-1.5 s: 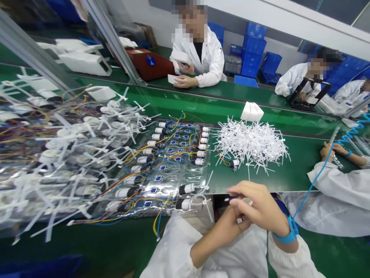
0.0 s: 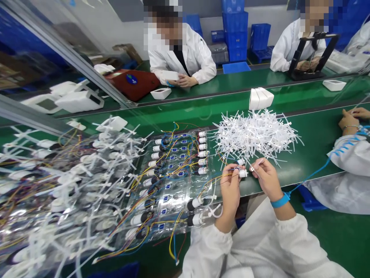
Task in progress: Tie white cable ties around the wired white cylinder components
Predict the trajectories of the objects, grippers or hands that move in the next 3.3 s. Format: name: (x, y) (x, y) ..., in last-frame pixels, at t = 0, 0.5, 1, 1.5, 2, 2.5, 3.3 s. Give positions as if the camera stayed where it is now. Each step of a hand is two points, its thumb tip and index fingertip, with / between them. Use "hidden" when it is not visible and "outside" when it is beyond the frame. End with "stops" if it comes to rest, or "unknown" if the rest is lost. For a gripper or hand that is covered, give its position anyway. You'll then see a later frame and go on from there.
wired white cylinder component: (242, 174) (243, 173) (239, 173) (239, 172) (240, 184) (240, 181) (239, 177)
white cable tie: (251, 168) (254, 170) (253, 172) (257, 174) (256, 171) (257, 173) (259, 173)
right hand: (252, 164)/(254, 168) (250, 169)/(250, 168) (248, 169)/(245, 167) (252, 170)/(249, 170) (252, 168)/(252, 160) (251, 171)/(254, 156) (249, 174)/(247, 169)

